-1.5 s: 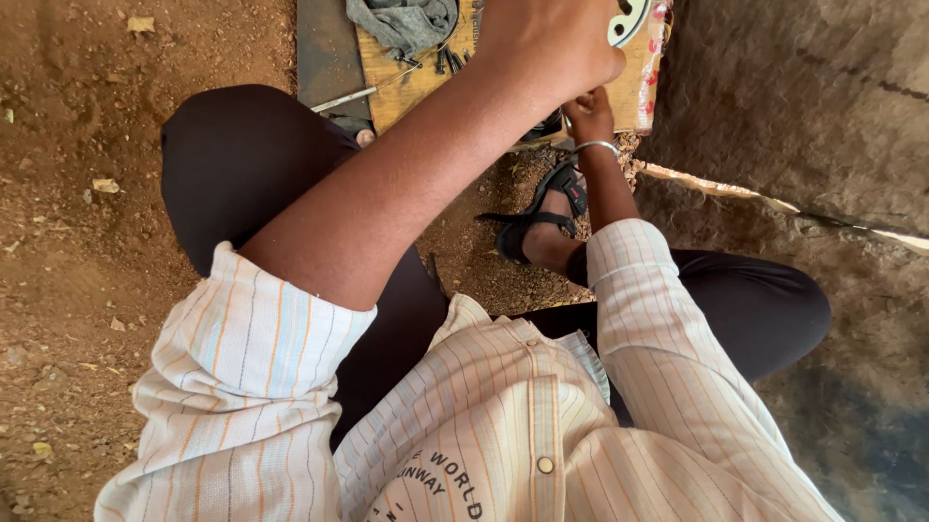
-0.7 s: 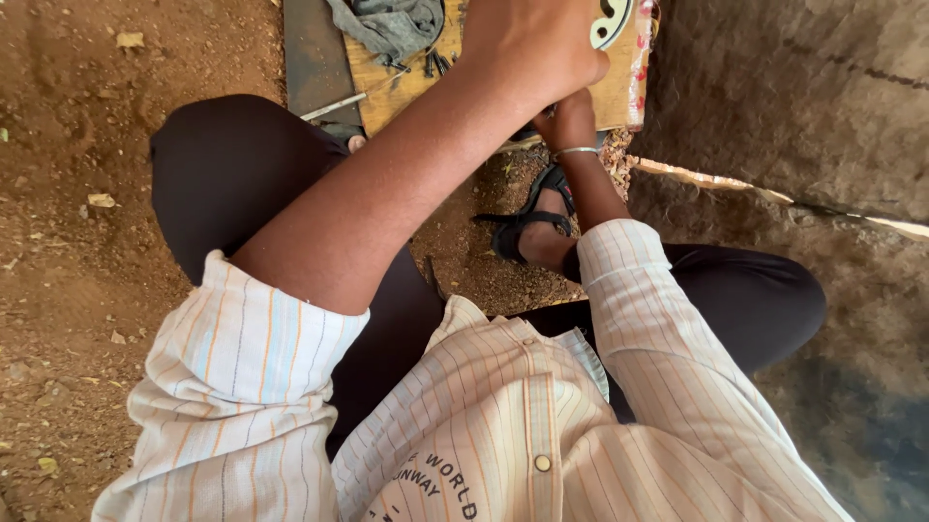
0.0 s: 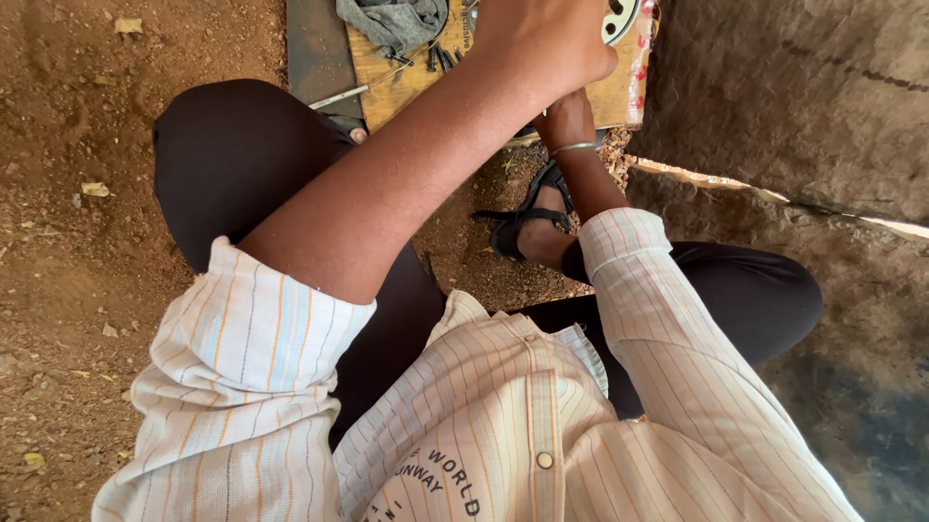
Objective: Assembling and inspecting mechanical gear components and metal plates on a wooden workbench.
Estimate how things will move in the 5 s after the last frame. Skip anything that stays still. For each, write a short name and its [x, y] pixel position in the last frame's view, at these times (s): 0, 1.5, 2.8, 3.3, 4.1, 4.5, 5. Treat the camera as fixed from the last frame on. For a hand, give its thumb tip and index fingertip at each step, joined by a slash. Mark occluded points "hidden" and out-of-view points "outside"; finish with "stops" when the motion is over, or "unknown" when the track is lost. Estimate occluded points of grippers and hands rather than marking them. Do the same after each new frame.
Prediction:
black-rimmed perforated metal ring plate: [613, 15] [597, 129] [542, 110] [537, 111] stops
left hand: [600, 48]/[597, 9] [575, 104]/[578, 102] [554, 33]/outside [564, 60]/outside [564, 70]/[538, 0] stops
right hand: [530, 102]/[545, 80] [631, 143]/[652, 97] [532, 144]/[559, 82] [528, 141]/[556, 79] stops

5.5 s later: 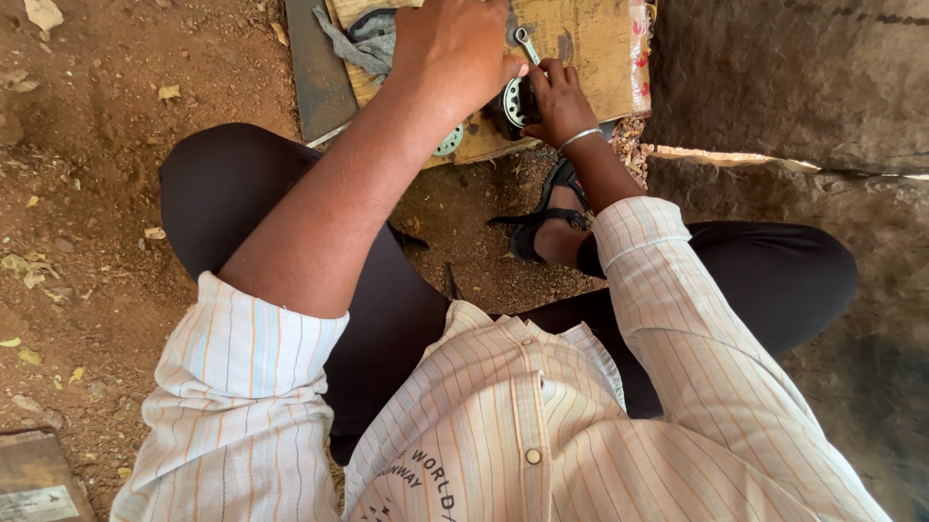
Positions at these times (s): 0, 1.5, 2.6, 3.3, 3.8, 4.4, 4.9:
black-rimmed perforated metal ring plate: [523, 101] [526, 96] [524, 102] [703, 123] [682, 121] [652, 126] [627, 105]
silver splined gear hub: hidden hidden hidden [524, 120] [517, 119] [517, 122] [544, 138]
left hand: [525, 66]/[491, 18] [525, 68]/[492, 35] [524, 69]/[490, 42] [519, 155]/[519, 92] [521, 142]/[516, 100] [522, 147]/[514, 91] [529, 35]/[499, 2]
right hand: [525, 136]/[531, 66] [527, 129]/[543, 55] [542, 129]/[534, 65] [679, 170]/[740, 64] [659, 174]/[710, 64] [634, 177]/[676, 72] [614, 144]/[638, 62]

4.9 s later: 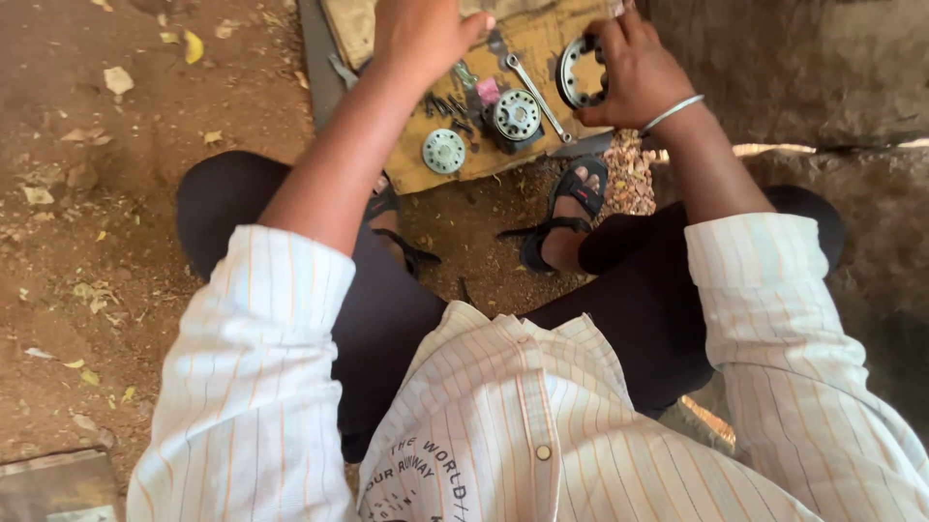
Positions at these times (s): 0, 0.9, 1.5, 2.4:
silver splined gear hub: [515, 115] [541, 116] stops
left hand: [488, 22]/outside outside [550, 7]/outside outside
right hand: [581, 112]/[589, 31] [559, 142]/[548, 81] [544, 139]/[540, 75] [529, 132]/[552, 70]

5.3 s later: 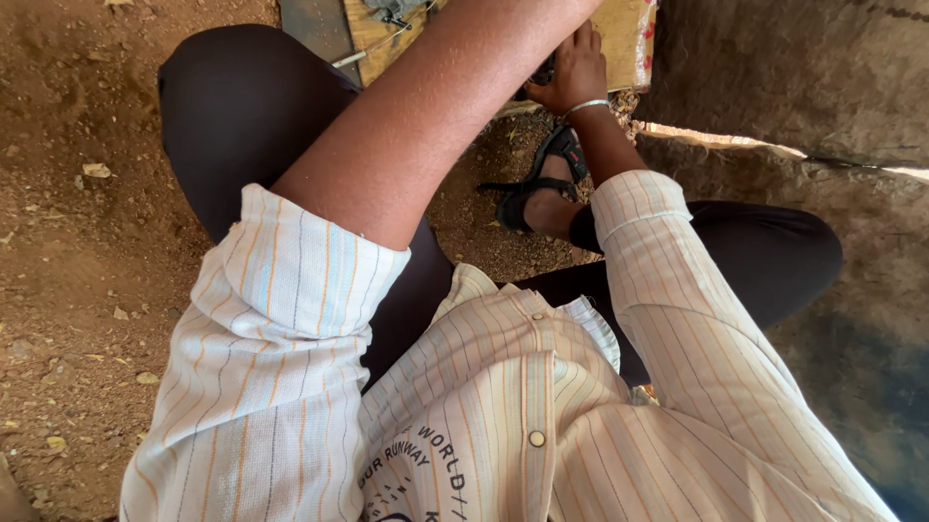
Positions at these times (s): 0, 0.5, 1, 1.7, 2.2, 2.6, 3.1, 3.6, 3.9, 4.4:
black-rimmed perforated metal ring plate: hidden hidden [543, 61] [474, 77] [472, 82] [471, 84] stops
silver splined gear hub: [543, 70] [539, 84] [536, 65] [474, 79] [472, 83] [471, 86] stops
right hand: [529, 83]/[564, 16] [536, 100]/[546, 34] [539, 90]/[559, 14] [495, 82]/[501, 78] [493, 81]/[502, 77] [492, 82]/[499, 78] [487, 82]/[494, 75] stops

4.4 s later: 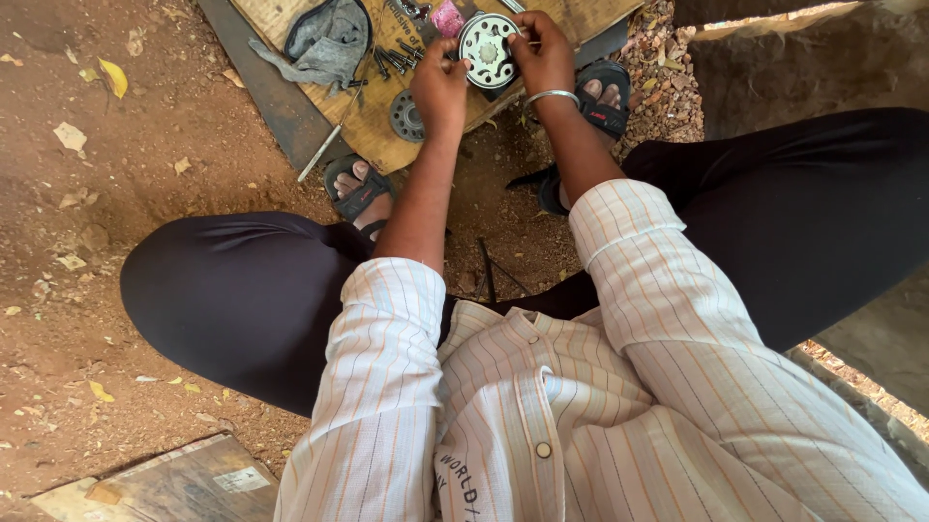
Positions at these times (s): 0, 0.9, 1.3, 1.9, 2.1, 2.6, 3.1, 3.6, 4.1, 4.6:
left hand: [466, 59]/[455, 42] [465, 63]/[454, 47] [464, 64]/[454, 51] [465, 67]/[456, 59] [465, 68]/[454, 61] [465, 82]/[453, 78] stops
right hand: [510, 35]/[512, 20] [504, 23]/[508, 14] [501, 19]/[506, 13] [495, 15]/[501, 13] [497, 15]/[501, 21] [498, 28]/[493, 12] [495, 23]/[491, 4] stops

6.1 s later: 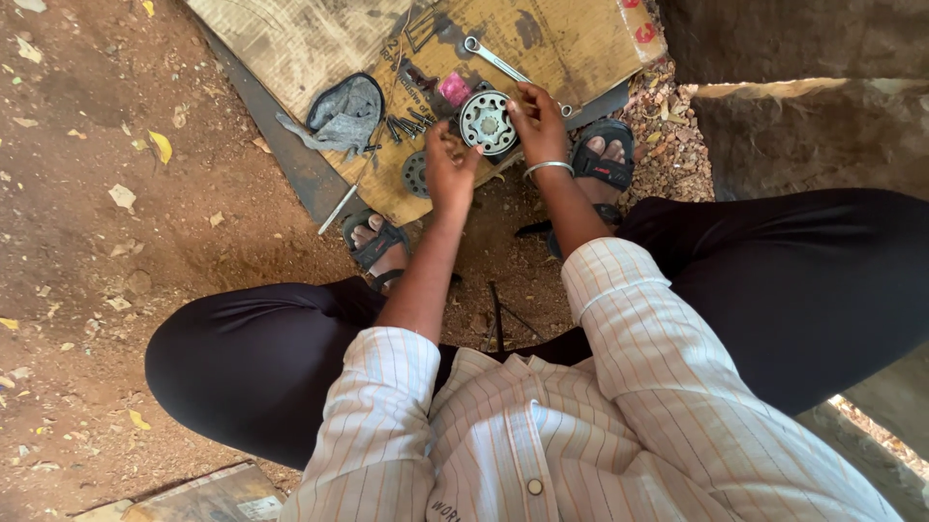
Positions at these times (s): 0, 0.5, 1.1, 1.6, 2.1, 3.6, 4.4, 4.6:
black-rimmed perforated metal ring plate: [489, 123] [492, 120] [490, 123] [487, 122] [482, 121] [477, 121] [465, 110] [465, 110]
silver splined gear hub: [489, 126] [492, 122] [490, 126] [487, 125] [482, 124] [477, 124] [465, 114] [465, 114]
left hand: [481, 145]/[453, 126] [487, 142]/[459, 100] [467, 128]/[458, 111] [466, 127]/[458, 111] [464, 125]/[457, 111] [463, 125]/[456, 105] [399, 81]/[375, 61] [387, 88]/[362, 66]
right hand: [508, 105]/[519, 84] [509, 123]/[516, 95] [518, 108]/[515, 98] [516, 108]/[515, 102] [514, 104]/[516, 108] [501, 112]/[500, 81] [533, 7]/outside outside

